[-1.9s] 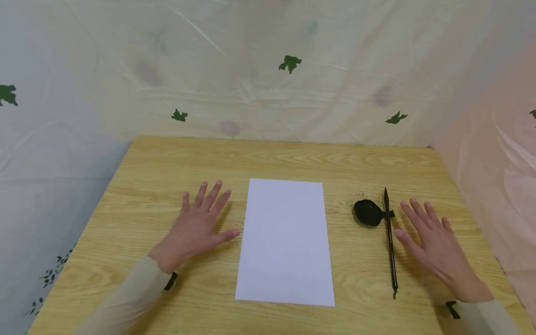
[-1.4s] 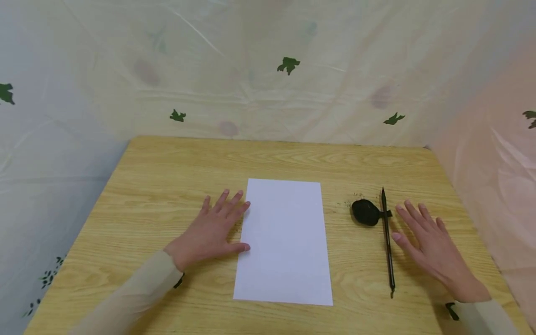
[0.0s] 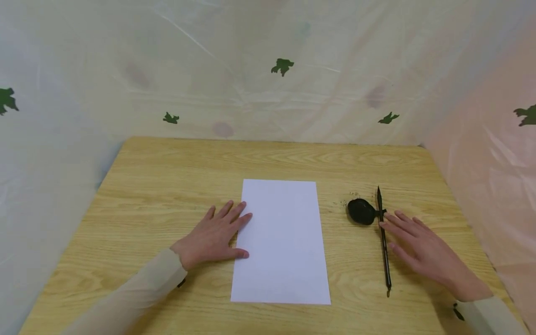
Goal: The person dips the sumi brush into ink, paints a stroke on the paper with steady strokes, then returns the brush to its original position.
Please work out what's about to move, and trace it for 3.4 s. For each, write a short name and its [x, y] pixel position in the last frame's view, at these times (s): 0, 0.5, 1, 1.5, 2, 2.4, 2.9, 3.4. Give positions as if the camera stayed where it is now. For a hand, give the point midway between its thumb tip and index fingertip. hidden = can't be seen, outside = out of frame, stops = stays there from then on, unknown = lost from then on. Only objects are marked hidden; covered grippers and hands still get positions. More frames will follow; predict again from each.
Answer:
black sumi brush: [384, 238] [384, 238] [383, 239] [382, 239] [383, 238] [390, 233] [399, 229] [420, 214]
right hand: [384, 234] [383, 241] [380, 240] [383, 240] [384, 239] [393, 231] [398, 222] [409, 204]

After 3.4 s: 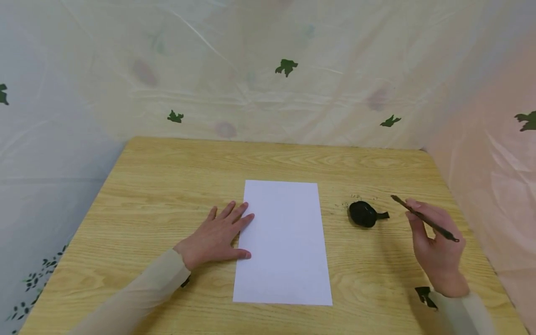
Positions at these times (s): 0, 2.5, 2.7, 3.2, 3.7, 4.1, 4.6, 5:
black sumi brush: [423, 217] [403, 189] [404, 191] [416, 192] [415, 193] [419, 194] [425, 194] [424, 194]
right hand: [412, 207] [397, 190] [397, 190] [411, 191] [410, 193] [414, 193] stops

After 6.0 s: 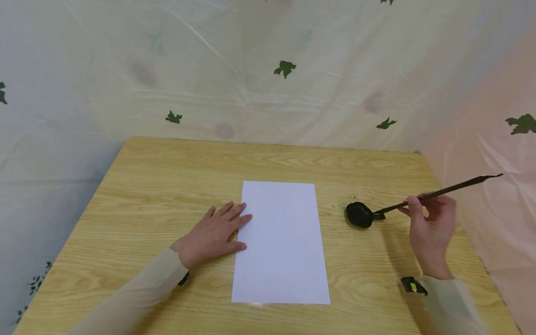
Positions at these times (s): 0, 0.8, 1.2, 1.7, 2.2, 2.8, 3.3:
black sumi brush: [427, 196] [415, 193] [414, 192] [415, 193] [419, 194] [419, 194] [424, 192]

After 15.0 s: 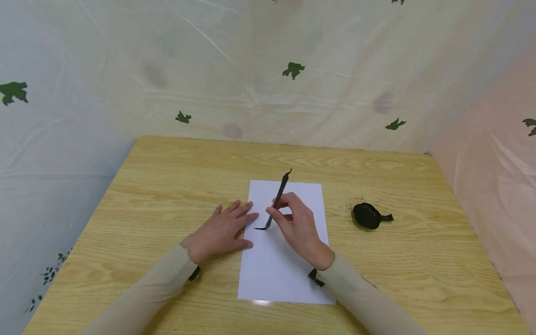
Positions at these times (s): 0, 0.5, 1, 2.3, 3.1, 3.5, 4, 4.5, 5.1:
black sumi brush: [276, 202] [279, 202] [283, 202] [290, 203] [294, 204] [295, 204] [298, 204] [300, 204] [303, 204]

